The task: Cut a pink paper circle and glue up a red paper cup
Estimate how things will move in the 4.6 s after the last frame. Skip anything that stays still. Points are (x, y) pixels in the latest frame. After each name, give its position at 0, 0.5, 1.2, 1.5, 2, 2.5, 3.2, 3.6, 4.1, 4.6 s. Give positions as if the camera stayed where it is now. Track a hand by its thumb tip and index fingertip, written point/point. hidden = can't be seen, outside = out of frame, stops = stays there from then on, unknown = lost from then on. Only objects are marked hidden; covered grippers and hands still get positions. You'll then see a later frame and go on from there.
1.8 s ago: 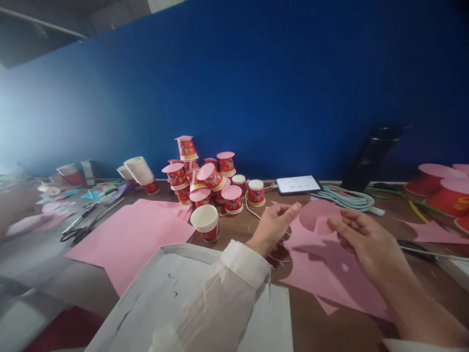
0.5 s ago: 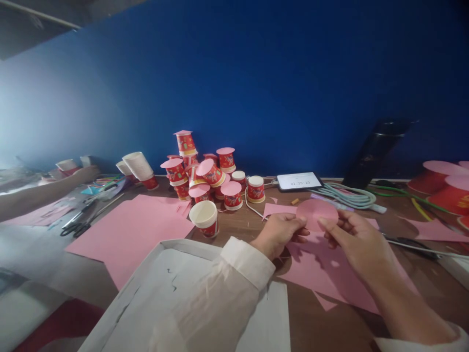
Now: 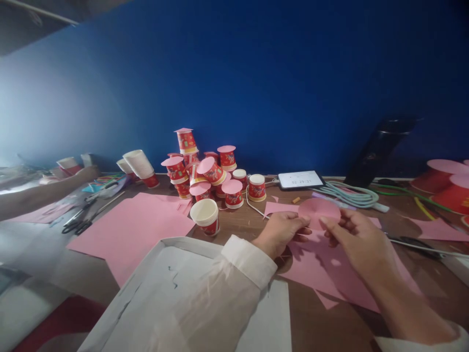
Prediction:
pink paper circle: (319, 213) (316, 214) (311, 211) (311, 209) (306, 213) (311, 210) (280, 220) (265, 222) (259, 220) (259, 220)
purple and white glue pen: (344, 205) (344, 205) (344, 205) (344, 205) (344, 205) (344, 205) (344, 205) (328, 200) (332, 180) (330, 207)
purple glue cap: hidden hidden (316, 196) (316, 196) (316, 196) (316, 196) (316, 196) (317, 196) (319, 175) (303, 205)
left hand: (317, 215)/(308, 224) (324, 221)/(313, 222) (319, 213)/(309, 216) (314, 214)/(305, 215) (319, 213)/(306, 216) (331, 224)/(313, 217) (277, 228)/(276, 223) (259, 222)/(254, 216) (273, 196)/(272, 191) (296, 200)/(300, 206)
right hand: (322, 217)/(326, 216) (317, 217)/(324, 216) (306, 220)/(312, 234) (306, 220)/(315, 236) (303, 222)/(305, 232) (308, 222)/(312, 237) (331, 204)/(327, 204) (331, 204)/(330, 204) (333, 189)/(333, 182) (320, 209)/(323, 210)

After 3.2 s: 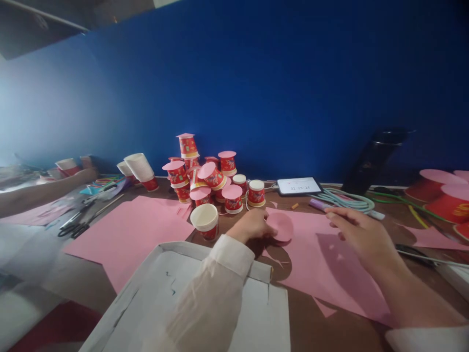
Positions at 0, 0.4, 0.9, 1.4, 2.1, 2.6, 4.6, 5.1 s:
pink paper circle: (279, 227) (265, 228) (261, 237) stops
purple and white glue pen: (330, 208) (326, 208) (330, 190) (329, 219) (339, 219) (363, 222) hidden (385, 201)
purple glue cap: (316, 203) (315, 203) (317, 183) (302, 212) (318, 230) (304, 219) (279, 221) (279, 221)
red paper cup: (256, 193) (256, 193) (256, 193) (256, 193) (256, 193) (256, 193) (311, 242) (312, 250)
left hand: (276, 235)/(276, 229) (258, 228)/(253, 221) (273, 202)/(272, 197) (295, 206)/(299, 213) (329, 233)/(313, 240) (310, 222)/(298, 226) (331, 263)/(299, 209) (327, 274)/(308, 237)
right hand: (329, 212)/(325, 211) (329, 211)/(328, 211) (331, 197)/(331, 189) (318, 216)/(322, 217) (319, 223)/(315, 224) (349, 206)/(347, 226) unknown

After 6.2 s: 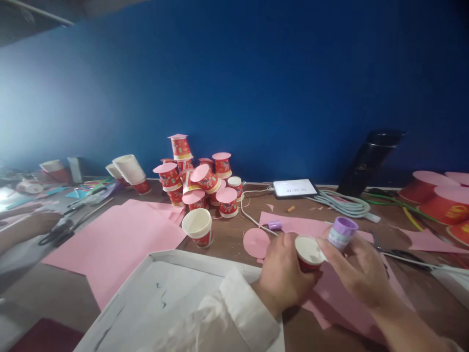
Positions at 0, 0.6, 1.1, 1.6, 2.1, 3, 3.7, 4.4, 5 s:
purple and white glue pen: (339, 237) (340, 233) (323, 239) (331, 237) (327, 238) (334, 237) (323, 234) (363, 227) (373, 227)
right hand: (317, 238)/(326, 249) (316, 235)/(322, 242) (304, 240)/(305, 231) (314, 241)/(312, 231) (310, 238)/(307, 228) (316, 238)/(316, 230) (308, 239)/(310, 235) (335, 224)/(341, 216) (342, 222)/(348, 218)

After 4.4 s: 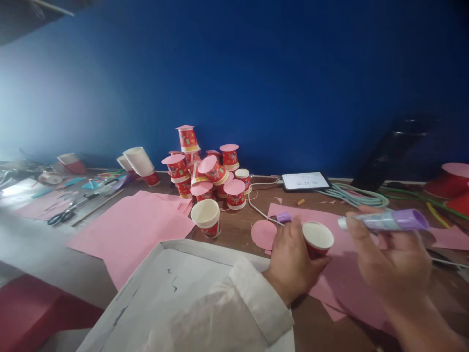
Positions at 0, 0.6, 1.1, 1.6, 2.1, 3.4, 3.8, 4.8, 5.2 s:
purple and white glue pen: (384, 221) (396, 221) (389, 223) (382, 224) (338, 230) (350, 217) (337, 220) (333, 215) (367, 209)
left hand: (330, 260)/(301, 217) (340, 266)/(306, 218) (342, 269)/(307, 218) (333, 261)/(305, 221) (326, 255)/(310, 231) stops

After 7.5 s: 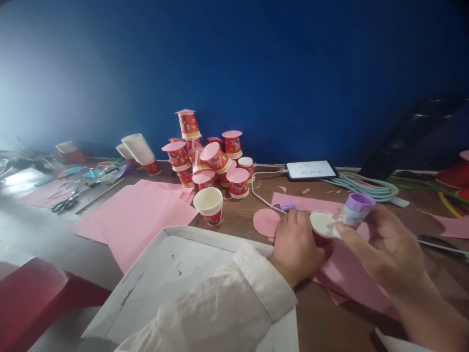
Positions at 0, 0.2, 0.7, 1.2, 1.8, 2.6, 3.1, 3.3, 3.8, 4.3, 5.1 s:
purple and white glue pen: (367, 209) (366, 210) (342, 212) (348, 208) (373, 197) (329, 183) (331, 182) (320, 185) (323, 183) (356, 178) (349, 181)
red paper cup: (324, 229) (328, 230) (322, 230) (321, 229) (315, 218) (310, 206) (311, 206) (309, 206) (310, 206) (314, 209) (315, 209)

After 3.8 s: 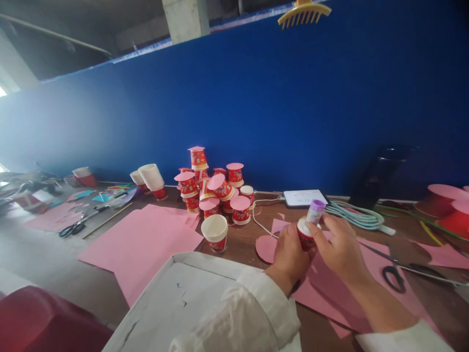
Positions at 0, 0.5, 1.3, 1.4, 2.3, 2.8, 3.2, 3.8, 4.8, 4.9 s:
purple and white glue pen: (314, 213) (341, 209) (336, 212) (336, 212) (323, 214) (314, 214) (330, 213) (345, 214) (353, 218) (351, 218)
left hand: (314, 249)/(306, 232) (320, 253)/(305, 222) (319, 251)/(307, 229) (319, 252)/(306, 227) (320, 249)/(308, 229) (318, 250)/(308, 231) (321, 249)/(308, 228) stops
right hand: (309, 223)/(310, 221) (330, 216)/(329, 210) (333, 211)/(326, 212) (336, 211)/(328, 212) (319, 221)/(313, 212) (311, 223)/(308, 214) (321, 221)/(321, 213) (333, 219)/(333, 215) (335, 222)/(344, 223) (335, 223)/(341, 222)

